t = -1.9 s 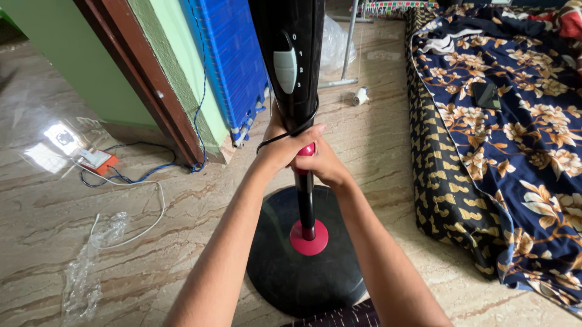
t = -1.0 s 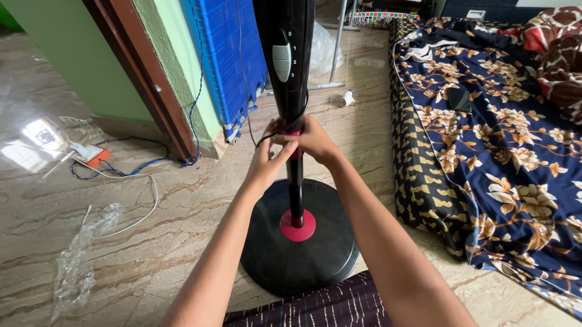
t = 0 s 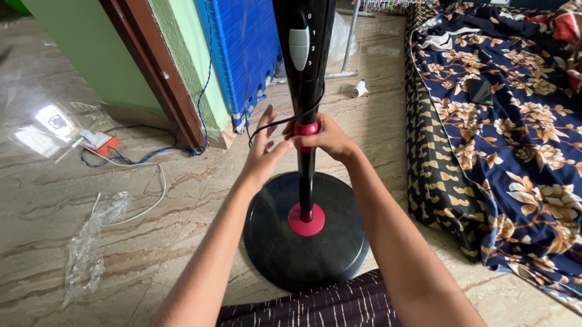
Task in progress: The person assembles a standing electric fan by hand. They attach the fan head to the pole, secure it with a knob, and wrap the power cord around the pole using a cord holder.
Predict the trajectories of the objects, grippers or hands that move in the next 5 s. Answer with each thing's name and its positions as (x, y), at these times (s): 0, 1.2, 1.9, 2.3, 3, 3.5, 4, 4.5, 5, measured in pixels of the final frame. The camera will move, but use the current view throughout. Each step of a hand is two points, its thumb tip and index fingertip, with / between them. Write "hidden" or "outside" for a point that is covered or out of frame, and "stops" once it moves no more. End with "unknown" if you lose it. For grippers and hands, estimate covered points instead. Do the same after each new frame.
left hand: (290, 143)/(268, 106) (322, 101)/(291, 74) (312, 142)/(303, 120) (297, 170)/(297, 132) (320, 156)/(310, 148) (314, 153)/(304, 141) (299, 129)/(273, 110) (321, 98)/(303, 78) (320, 102)/(306, 84)
right hand: (298, 143)/(293, 130) (288, 127)/(303, 124) (287, 142)/(294, 132) (289, 139)/(304, 127) (287, 134)/(295, 132) (290, 129)/(298, 125) (289, 133)/(294, 129) (290, 139)/(296, 137) (290, 150)/(288, 140)

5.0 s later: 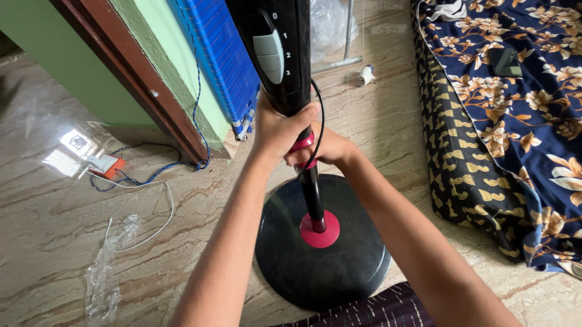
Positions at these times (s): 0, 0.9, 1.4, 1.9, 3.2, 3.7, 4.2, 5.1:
black and pink pedestal fan: (288, 95) (286, 95) (285, 96) (284, 92) (275, 93) (275, 95) (283, 93) (298, 91)
left hand: (316, 106)/(298, 86) (317, 104)/(299, 89) (315, 105)/(300, 88) (314, 96)/(297, 80) (310, 92)/(300, 77) (308, 101)/(292, 79) (312, 99)/(286, 77) (286, 165)/(286, 149)
right hand: (290, 161)/(287, 149) (291, 156)/(292, 139) (289, 168)/(290, 152) (283, 158)/(293, 134) (298, 156)/(288, 143) (295, 156)/(290, 145) (292, 152)/(284, 134) (293, 155)/(285, 144)

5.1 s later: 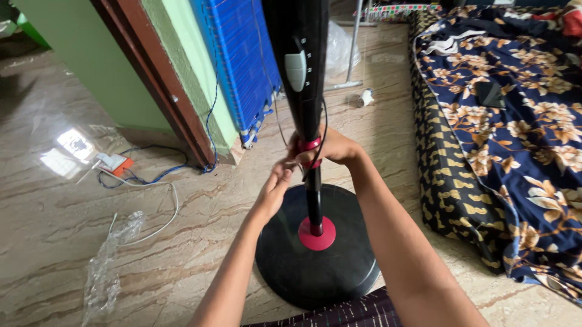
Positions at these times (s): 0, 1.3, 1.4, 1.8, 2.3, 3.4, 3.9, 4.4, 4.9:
left hand: (290, 170)/(290, 157) (317, 186)/(314, 175) (318, 185)/(313, 172) (326, 186)/(313, 168) (319, 188)/(310, 172) (320, 185)/(311, 170) (323, 185)/(314, 169) (323, 188)/(308, 173) (318, 184)/(312, 173)
right hand: (299, 159)/(292, 150) (295, 151)/(307, 147) (294, 149)/(307, 145) (294, 159)/(300, 151) (293, 146)/(308, 139) (296, 146)/(305, 141) (292, 151)/(302, 136) (295, 149)/(301, 147) (296, 151)/(311, 141)

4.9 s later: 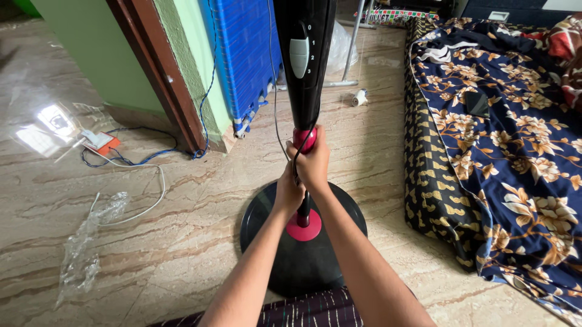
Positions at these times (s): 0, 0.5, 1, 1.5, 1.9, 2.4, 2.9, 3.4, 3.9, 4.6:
black and pink pedestal fan: (306, 93) (303, 96) (302, 88) (298, 73) (293, 91) stops
pink pole locking collar: (305, 142) (305, 140) (307, 125) (306, 112) stops
left hand: (307, 176)/(303, 165) (312, 185)/(301, 164) (313, 172)/(300, 150) (313, 158)/(302, 145) (263, 221)/(256, 211) (268, 243)/(256, 233) (284, 230)/(279, 214) (298, 223)/(297, 209) (293, 203)/(294, 203) (252, 243)/(252, 230)
right hand: (288, 141)/(304, 132) (288, 150)/(302, 131) (290, 137)/(301, 116) (291, 121)/(304, 103) (308, 212)/(317, 194) (301, 226)/(315, 201) (304, 220)/(314, 197) (309, 223)/(314, 201) (310, 218)/(312, 196) (311, 224)/(321, 205)

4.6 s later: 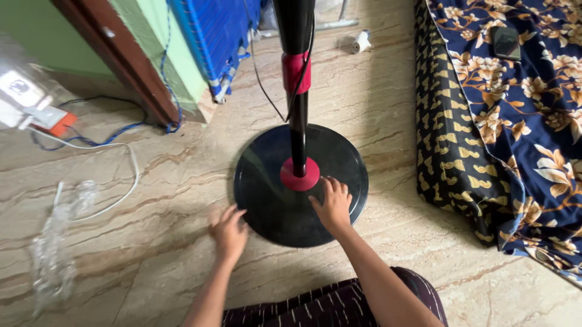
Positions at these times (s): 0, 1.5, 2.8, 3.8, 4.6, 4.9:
black and pink pedestal fan: (295, 32) outside outside stops
pink pole locking collar: (296, 73) (299, 62) (306, 41) stops
left hand: (247, 222)/(245, 208) (236, 209)/(233, 196) (261, 177)/(251, 158) (167, 134)/(155, 115) (139, 65)/(112, 28) (151, 36)/outside
right hand: (311, 198)/(321, 177) (285, 79)/(296, 41) (313, 180)/(317, 171) (276, 141)/(278, 122) (302, 85)/(307, 56) outside

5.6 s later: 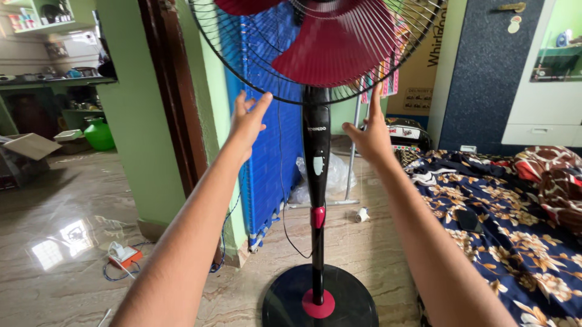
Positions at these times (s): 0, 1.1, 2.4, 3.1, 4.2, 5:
black and pink pedestal fan: (317, 174) (319, 176) (327, 173) (340, 188) (343, 193) (344, 191)
left hand: (269, 95)/(242, 91) (316, 187)/(306, 177) (348, 140)/(302, 115) (349, 168)/(316, 123) (354, 176)/(322, 132) (354, 176)/(319, 132)
right hand: (343, 124)/(385, 78) (309, 191)/(327, 172) (314, 199)/(341, 184) (326, 214)/(346, 218) (361, 52)/(375, 37) (356, 52)/(378, 31)

